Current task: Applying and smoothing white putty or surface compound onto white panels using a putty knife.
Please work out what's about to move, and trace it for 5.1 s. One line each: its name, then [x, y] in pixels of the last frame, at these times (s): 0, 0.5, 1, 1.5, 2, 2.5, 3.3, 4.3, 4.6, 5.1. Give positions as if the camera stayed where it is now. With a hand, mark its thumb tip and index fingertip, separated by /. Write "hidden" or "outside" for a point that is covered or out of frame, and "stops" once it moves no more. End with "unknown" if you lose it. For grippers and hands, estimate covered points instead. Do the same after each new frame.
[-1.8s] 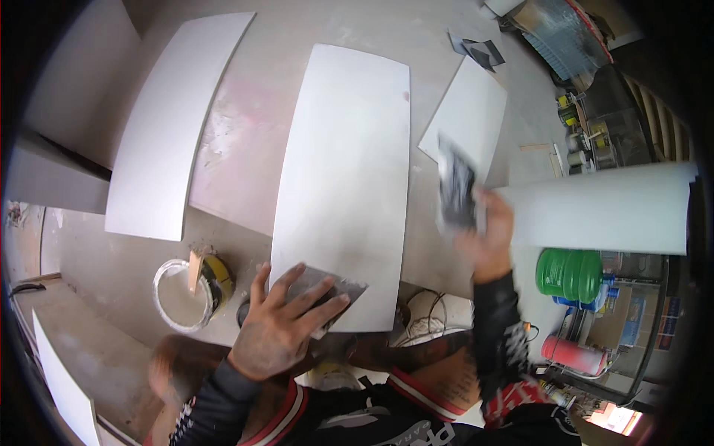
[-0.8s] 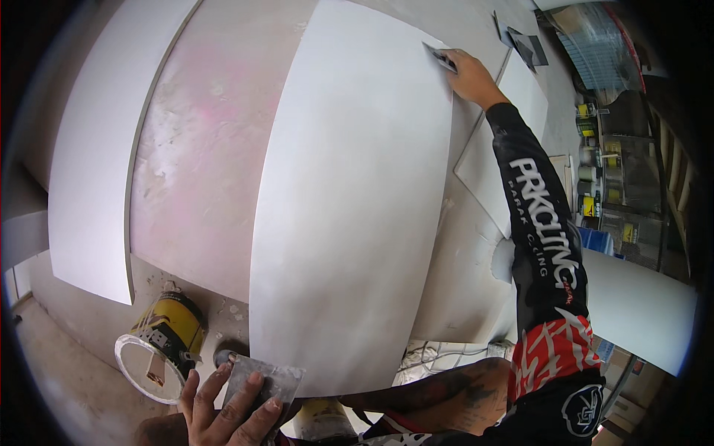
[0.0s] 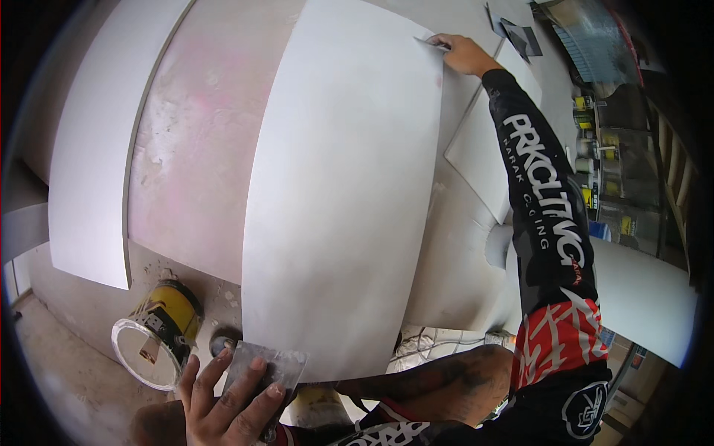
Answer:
wide metal putty scraper: [268, 374] [299, 428] [282, 435] [270, 364] [326, 403] [308, 361] [287, 372] [316, 363] [282, 356] [255, 348]
small metal putty scraper: [433, 45] [407, 131] [379, 259] [358, 363] [367, 408] [398, 252] [409, 278] [459, 285] [457, 64] [433, 38]
left hand: [283, 426]/[271, 383] outside/[308, 436] outside/[283, 426] [230, 366]/[250, 350] [298, 398]/[316, 387] [274, 359]/[293, 344] [254, 383]/[278, 360] [291, 383]/[343, 373] [271, 391]/[298, 359] [259, 389]/[260, 349]
right hand: [450, 55]/[431, 40] [429, 146]/[413, 129] [393, 273]/[381, 254] [371, 371]/[365, 357] [376, 417]/[359, 420] [421, 265]/[406, 248] [420, 280]/[410, 272] [463, 319]/[469, 279] [471, 71]/[469, 63] [437, 47]/[430, 36]

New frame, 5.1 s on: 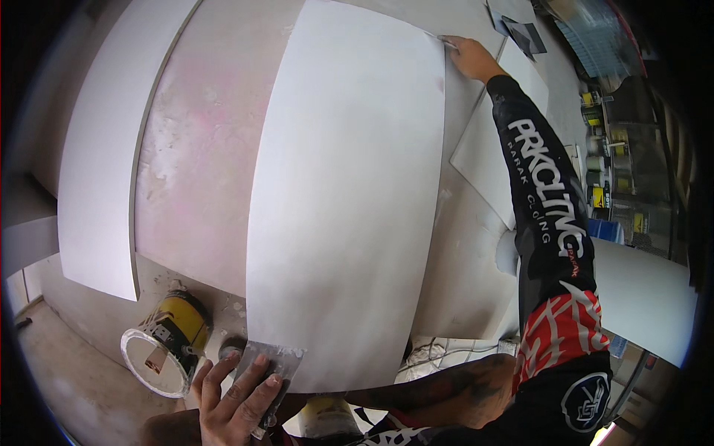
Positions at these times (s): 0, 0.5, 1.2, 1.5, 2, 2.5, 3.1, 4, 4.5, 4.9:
wide metal putty scraper: [268, 374] [286, 368] [313, 378] [313, 379] [311, 370] [329, 370] [250, 384] [258, 374] outside [176, 412]
small metal putty scraper: [447, 42] [447, 40] [441, 136] [454, 61] [430, 69] [406, 287] [455, 114] [462, 100] [376, 241] [436, 33]
left hand: [273, 415]/[273, 373] [288, 410]/[289, 369] [301, 420]/[320, 384] [306, 421]/[321, 387] [310, 407]/[318, 372] [280, 378]/[298, 340] [203, 399]/[216, 346] [216, 392]/[233, 348] outside/[198, 435] [142, 416]/[152, 383]
right hand: [451, 52]/[444, 40] [452, 46]/[442, 34] [458, 148]/[440, 126] [464, 70]/[450, 52] [449, 79]/[430, 62] [440, 328]/[427, 329] [466, 112]/[457, 106] [471, 109]/[465, 97] [393, 254]/[372, 241] [437, 47]/[432, 42]

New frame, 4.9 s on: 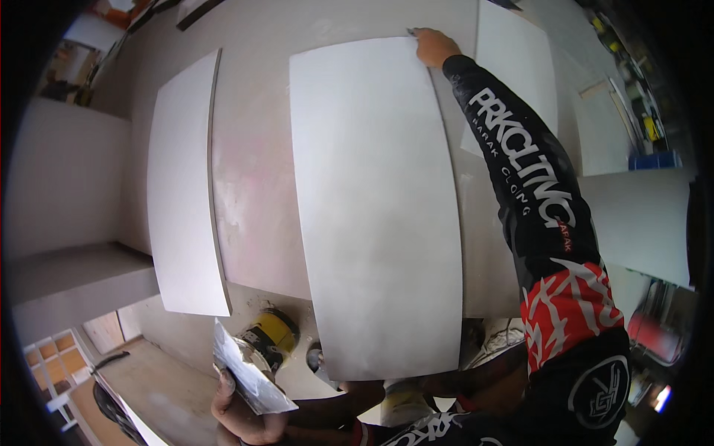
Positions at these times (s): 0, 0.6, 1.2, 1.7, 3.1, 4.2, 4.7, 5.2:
wide metal putty scraper: [248, 374] [262, 386] [342, 401] [279, 421] [292, 409] [562, 319] [556, 308] [552, 320]
small metal putty scraper: [414, 32] [418, 58] [452, 340] [344, 442] [322, 412] [546, 380] [546, 359] [538, 378]
long white panel: [379, 201] [379, 201] [379, 201] [379, 201] [379, 201] [379, 201] [384, 219] [371, 200]
left hand: [222, 374]/[234, 354] [228, 387]/[236, 366] [310, 409]/[325, 388] [256, 423]/[263, 410] [278, 425]/[250, 420] [379, 371]/[384, 369] [394, 352]/[399, 339] [370, 345]/[375, 335]
right hand: [421, 45]/[417, 41] [438, 66]/[418, 55] [490, 349]/[443, 357] [381, 444]/[343, 445] [303, 402]/[317, 415] [555, 351]/[544, 360] [563, 331]/[546, 340] [563, 337]/[546, 347]

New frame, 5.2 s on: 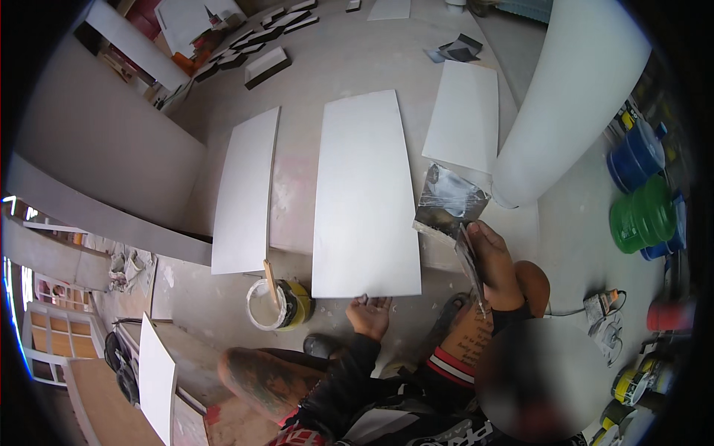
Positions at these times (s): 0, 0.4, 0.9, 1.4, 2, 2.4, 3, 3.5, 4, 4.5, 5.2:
wide metal putty scraper: [450, 202] [449, 205] [456, 209] [461, 214] [372, 237] [291, 285] [328, 308] [336, 304] [308, 294] [313, 316] [314, 325]
small metal putty scraper: [471, 268] [467, 273] [471, 277] [473, 263] [400, 296] [379, 313] [378, 289] [351, 275] [361, 304] [311, 345] [336, 326]
long white panel: [364, 190] [354, 154] [343, 109] [322, 76] [318, 84] stops
left hand: [361, 296]/[365, 291] [341, 234]/[345, 232] [322, 158]/[324, 157] [282, 119]/[284, 120] [343, 282]/[368, 265] [287, 298]/[300, 298] [330, 328]/[323, 296] [330, 324]/[324, 296] [310, 304]/[304, 293] [318, 336]/[324, 337] [293, 309]/[300, 313]
right hand: [473, 221]/[461, 231] [470, 227]/[460, 241] [476, 229]/[469, 246] [485, 229]/[473, 238] [401, 255]/[392, 268] [380, 284]/[368, 293] [396, 276]/[391, 277] [355, 279]/[359, 276] [366, 290]/[371, 285] [323, 354]/[309, 335] [344, 327]/[332, 313]

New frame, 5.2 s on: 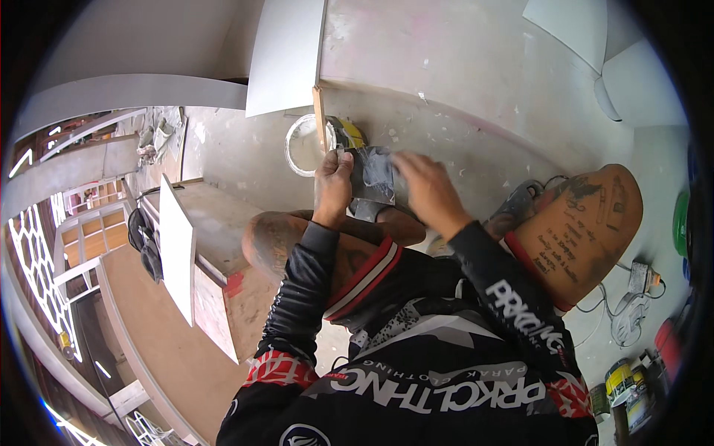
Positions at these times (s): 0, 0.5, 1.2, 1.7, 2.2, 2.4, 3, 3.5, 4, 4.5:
wide metal putty scraper: [369, 174] [353, 152] [344, 142] [367, 168] [349, 151] [436, 181] [410, 159] [398, 158] [416, 154] [435, 144]
small metal putty scraper: [398, 178] [380, 182] [371, 182] [405, 150] [429, 132] [425, 145] [431, 151] [419, 144] [409, 136] [426, 126]
left hand: [345, 150]/[353, 157] [333, 144]/[338, 144] [315, 140]/[318, 139] [343, 143]/[351, 148] [359, 170]/[347, 161] [411, 206]/[430, 181] [403, 167]/[410, 144] [405, 160]/[403, 136] [419, 168]/[417, 133] [425, 159]/[425, 129]
right hand: [409, 181]/[397, 161] [392, 192]/[381, 172] [393, 189]/[381, 165] [414, 168]/[399, 145] [442, 134]/[439, 136] [432, 152]/[425, 165] [443, 147]/[446, 140] [425, 165]/[420, 139] [426, 160]/[406, 136] [438, 153]/[423, 146]

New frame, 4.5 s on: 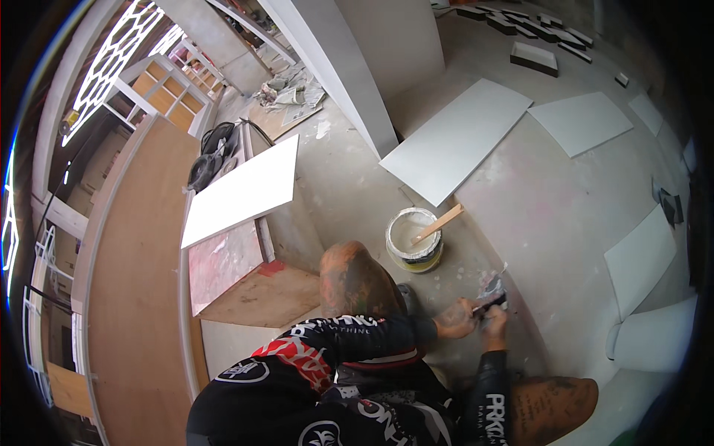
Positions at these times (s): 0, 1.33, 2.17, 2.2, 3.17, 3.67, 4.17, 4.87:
wide metal putty scraper: [491, 303] [459, 280] [450, 272] [452, 275] [466, 284] [466, 293] [460, 279] [466, 279]
small metal putty scraper: [490, 287] [475, 291] [466, 308] [458, 302] [464, 304] [472, 309] [469, 305] [544, 312]
left hand: [477, 308]/[493, 290] [470, 287]/[471, 277] [442, 282]/[444, 283] [442, 289]/[443, 291] [460, 298]/[474, 291] [472, 305]/[469, 306] [469, 291]/[471, 286] [461, 289]/[466, 276]
right hand: [483, 310]/[477, 298] [473, 307]/[482, 283] [474, 325]/[491, 313] [463, 325]/[479, 311] [461, 313]/[470, 292] [466, 314]/[474, 293] [470, 305]/[473, 295] [530, 312]/[536, 312]

